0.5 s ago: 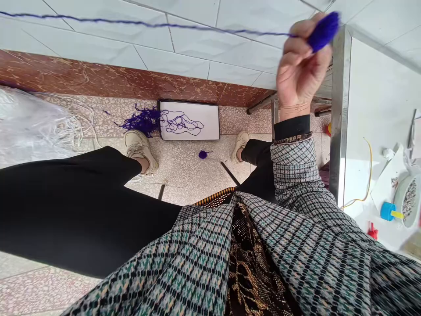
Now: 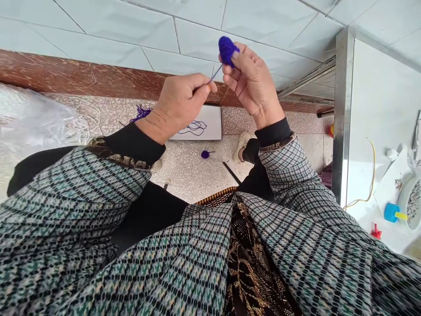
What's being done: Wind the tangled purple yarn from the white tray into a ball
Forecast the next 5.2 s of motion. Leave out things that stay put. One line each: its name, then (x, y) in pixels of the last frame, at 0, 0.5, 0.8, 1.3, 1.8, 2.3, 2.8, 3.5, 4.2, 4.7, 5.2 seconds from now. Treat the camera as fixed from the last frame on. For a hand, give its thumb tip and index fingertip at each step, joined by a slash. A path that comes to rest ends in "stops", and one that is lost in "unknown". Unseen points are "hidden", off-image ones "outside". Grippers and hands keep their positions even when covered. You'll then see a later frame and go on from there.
purple yarn ball: (228, 50) (218, 77) (209, 110) (205, 110) (206, 111) (206, 94) (209, 112) (202, 114) (220, 80) (229, 110) (280, 48)
tangled loose purple yarn: (193, 128) (184, 125) (184, 126) (185, 124) (186, 126) (188, 129) (187, 128) (185, 125) stops
left hand: (214, 90)/(219, 95) (205, 97)/(206, 106) (205, 101)/(206, 109) (200, 96)/(201, 104) (200, 104)/(199, 112) (207, 115)/(204, 124) (200, 113)/(197, 121) (201, 102)/(198, 109) (204, 108)/(200, 117) (207, 113)/(206, 118) (178, 121)/(175, 119)
right hand: (220, 56)/(230, 50) (208, 84)/(217, 74) (209, 114)/(210, 104) (208, 114)/(209, 104) (207, 112)/(208, 105) (206, 97)/(206, 92) (203, 114)/(207, 106) (205, 116)/(207, 111) (214, 89)/(213, 72) (223, 119)/(221, 107) (265, 51)/(261, 52)

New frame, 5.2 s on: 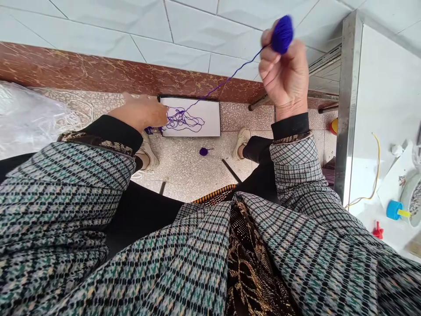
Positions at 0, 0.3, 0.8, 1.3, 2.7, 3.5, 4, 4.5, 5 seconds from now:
purple yarn ball: (282, 34) (214, 72) (214, 112) (217, 114) (316, 40) (240, 41) (227, 62) (228, 69) (231, 52)
tangled loose purple yarn: (183, 119) (187, 122) (182, 124) (182, 122) (182, 119) (194, 128) (181, 122) stops
left hand: (175, 116)/(172, 114) (223, 93)/(222, 79) (211, 98)/(200, 104) (206, 103)/(200, 108) (187, 109)/(179, 103) (218, 114)/(216, 121) (200, 101)/(201, 109) (206, 104)/(198, 110) (216, 115)/(200, 121)
right hand: (266, 37)/(262, 39) (207, 76)/(213, 67) (216, 117)/(216, 109) (220, 121)/(218, 110) (261, 23)/(237, 68) (230, 47)/(239, 48) (217, 71)/(221, 56) (215, 71)/(219, 68) (223, 62)/(230, 56)

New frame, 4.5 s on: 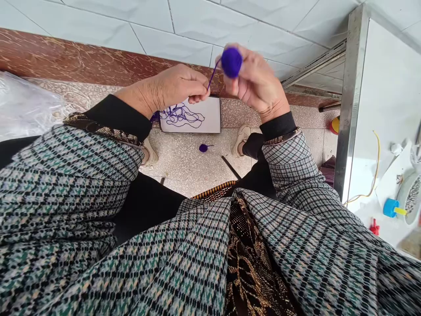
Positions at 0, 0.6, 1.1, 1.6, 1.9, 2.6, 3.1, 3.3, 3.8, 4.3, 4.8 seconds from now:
purple yarn ball: (231, 62) (235, 45) (282, 90) (366, 30) (254, 64) (265, 19) (238, 41) (226, 51) (235, 62) (248, 42) (244, 74)
tangled loose purple yarn: (181, 116) (183, 118) (183, 119) (183, 117) (182, 115) (193, 122) (185, 118) (189, 118) (199, 125) (184, 117) (184, 118)
left hand: (207, 98)/(199, 104) (218, 110)/(202, 116) (217, 106)/(213, 110) unknown
right hand: (218, 64)/(221, 61) (227, 55)/(234, 49) (270, 85)/(268, 79) (357, 28)/(372, 19) (243, 63)/(250, 58) (258, 28)/(259, 27) (235, 45)/(239, 37) (223, 54)/(225, 50) (230, 69)/(239, 61) (233, 52)/(239, 42) (232, 80)/(232, 66)

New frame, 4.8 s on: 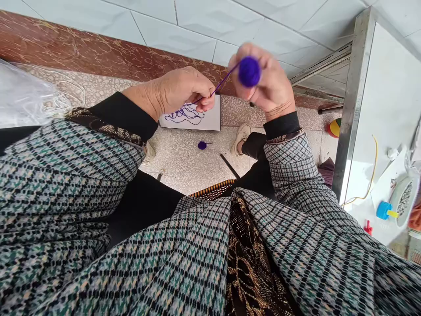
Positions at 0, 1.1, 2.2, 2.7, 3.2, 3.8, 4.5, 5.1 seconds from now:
purple yarn ball: (249, 72) (260, 32) (247, 96) (271, 33) (350, 12) (238, 38) (263, 22) (237, 41)
left hand: (220, 101)/(200, 101) (225, 111)/(203, 114) (223, 100)/(204, 107) (217, 90)/(220, 100) unknown
right hand: (236, 78)/(236, 63) (244, 51)/(252, 37) (233, 97)/(239, 86) (260, 36)/(269, 28) (339, 2)/(330, 2) (231, 49)/(236, 32) (248, 35)/(258, 8) (229, 47)/(241, 33)

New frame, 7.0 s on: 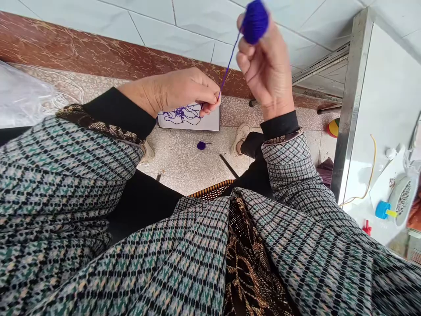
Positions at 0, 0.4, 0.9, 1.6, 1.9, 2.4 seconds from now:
purple yarn ball: (255, 21) (233, 119) (299, 84) (236, 63) (238, 34) (244, 40)
left hand: (213, 104)/(205, 114) (214, 106)/(205, 110) (180, 93)/(180, 98) (216, 76)/(215, 71) (216, 92)/(217, 105) (210, 96)/(205, 109)
right hand: (241, 32)/(247, 27) (228, 123)/(235, 114) (272, 74)/(279, 76) (228, 66)/(224, 48) (229, 40)/(234, 18) (238, 33)/(240, 36)

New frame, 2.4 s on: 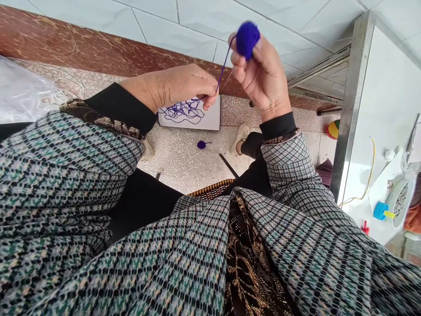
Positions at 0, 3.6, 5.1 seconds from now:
purple yarn ball: (247, 40) (276, 46) (235, 41)
right hand: (241, 33)/(243, 36) (273, 29)/(261, 28) (224, 46)/(229, 43)

